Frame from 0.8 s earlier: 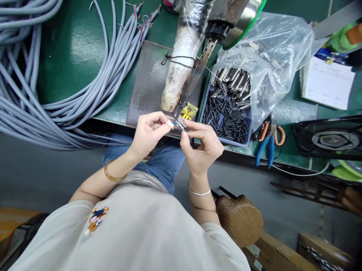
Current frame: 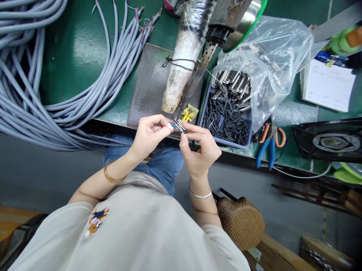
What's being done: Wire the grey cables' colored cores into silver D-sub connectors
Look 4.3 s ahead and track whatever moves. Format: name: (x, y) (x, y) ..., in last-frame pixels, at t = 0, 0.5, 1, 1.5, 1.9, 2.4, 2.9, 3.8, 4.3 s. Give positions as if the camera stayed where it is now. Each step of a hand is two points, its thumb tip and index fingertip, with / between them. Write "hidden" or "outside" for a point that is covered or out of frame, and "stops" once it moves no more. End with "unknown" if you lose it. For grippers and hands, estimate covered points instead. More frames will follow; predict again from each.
left hand: (174, 129)/(168, 133) (174, 130)/(166, 134) (174, 126)/(167, 131) (172, 126)/(169, 131) (173, 125)/(168, 130) (174, 130)/(169, 133) (173, 137)/(168, 139) (175, 133)/(167, 134) (175, 126)/(167, 129)
right hand: (182, 135)/(182, 138) (182, 134)/(181, 138) (181, 131)/(180, 135) (180, 132)/(180, 135) (180, 129)/(179, 131) (181, 133)/(182, 136) (219, 149)/(231, 142) (182, 137)/(182, 139) (183, 133)/(184, 136)

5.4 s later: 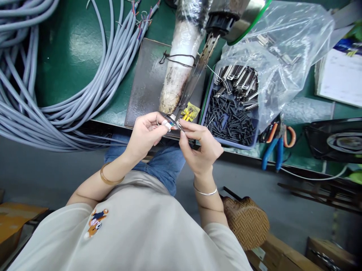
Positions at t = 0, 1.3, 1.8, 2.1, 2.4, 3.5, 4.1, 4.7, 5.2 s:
silver D-sub connector: (176, 122) (178, 137) (174, 144) (176, 146) (174, 141) (174, 120) (172, 123) (174, 119) (173, 123)
grey cable with colored cores: (156, 126) (159, 141) (156, 149) (155, 147) (154, 144) (156, 126) (156, 129) (156, 125) (156, 130)
left hand: (172, 127)/(165, 130) (173, 144)/(168, 146) (174, 157)/(167, 157) (173, 153)/(166, 153) (177, 148)/(164, 147) (176, 123)/(164, 126) (175, 128)/(165, 130) (178, 121)/(166, 125) (175, 128)/(166, 131)
right hand: (181, 133)/(181, 139) (186, 146)/(183, 144) (176, 153)/(176, 154) (221, 161)/(215, 152) (183, 149)/(183, 151) (179, 132)/(178, 137) (178, 135)/(178, 139) (178, 130)/(177, 134) (176, 136)/(176, 142)

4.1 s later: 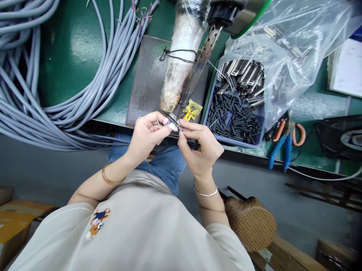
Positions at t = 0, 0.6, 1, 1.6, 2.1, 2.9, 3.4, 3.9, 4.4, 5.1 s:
silver D-sub connector: (173, 121) (175, 117) (174, 122) (176, 145) (176, 151) (170, 138) (171, 132) (175, 120) stops
grey cable with colored cores: (157, 128) (157, 123) (157, 129) (150, 152) (146, 158) (148, 140) (148, 140) (154, 129) (156, 126) (156, 129)
left hand: (176, 127)/(166, 129) (179, 119)/(167, 124) (176, 127)/(167, 129) (174, 151)/(165, 152) (158, 158)/(163, 150) (166, 143)/(159, 139) (169, 140)/(160, 138) (171, 128)/(164, 127) stops
right hand: (180, 133)/(180, 138) (179, 129)/(178, 132) (178, 135)/(177, 141) (180, 156)/(183, 162) (181, 146)/(187, 151) (210, 152)/(221, 145) (177, 142)/(177, 146) (179, 134)/(180, 141) (180, 130)/(180, 137) (180, 130)/(180, 138)

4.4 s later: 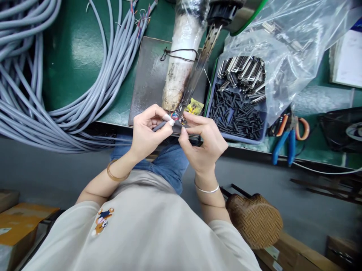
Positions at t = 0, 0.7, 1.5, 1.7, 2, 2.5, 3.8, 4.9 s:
silver D-sub connector: (180, 117) (179, 118) (180, 119) (179, 120) (179, 119) (178, 120) (194, 182) (178, 145)
grey cable with colored cores: (159, 126) (159, 129) (158, 126) (159, 128) (158, 127) (158, 130) (164, 173) (157, 145)
left hand: (172, 124)/(168, 125) (174, 126)/(169, 126) (175, 125)/(169, 124) (175, 126)/(167, 125) (173, 124)/(167, 124) (174, 127)/(166, 126) (170, 185)/(174, 174) (176, 151)/(170, 145)
right hand: (183, 129)/(183, 136) (183, 128)/(183, 136) (184, 128)/(181, 135) (183, 129)/(182, 136) (183, 126)/(182, 134) (182, 131)/(182, 137) (202, 169)/(210, 176) (258, 116)/(258, 114)

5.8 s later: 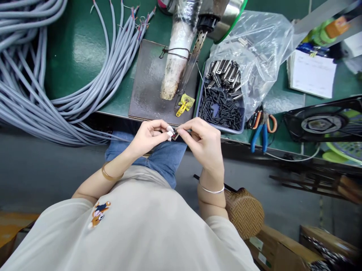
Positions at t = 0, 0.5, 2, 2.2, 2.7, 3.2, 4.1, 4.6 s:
silver D-sub connector: (176, 135) (180, 133) (175, 123) (175, 121) (174, 114) (173, 111) (175, 108) (176, 104)
grey cable with colored cores: (158, 134) (158, 135) (156, 129) (156, 127) (156, 119) (156, 118) (156, 114) (156, 110)
small black heat-shrink sleeve: (179, 131) (187, 130) (187, 128) hidden hidden hidden hidden hidden
left hand: (175, 136)/(171, 132) (175, 134)/(176, 131) (173, 131)/(167, 129) (175, 130)/(168, 129) (177, 117)/(170, 120) (177, 115)/(168, 119) (178, 109)/(170, 114) (180, 108)/(171, 112)
right hand: (180, 131)/(178, 135) (188, 128)/(186, 121) (204, 129)/(207, 123) (184, 129)/(185, 131) (181, 122)/(178, 124) (179, 120)/(177, 124) (180, 116)/(179, 122) (179, 112)/(177, 116)

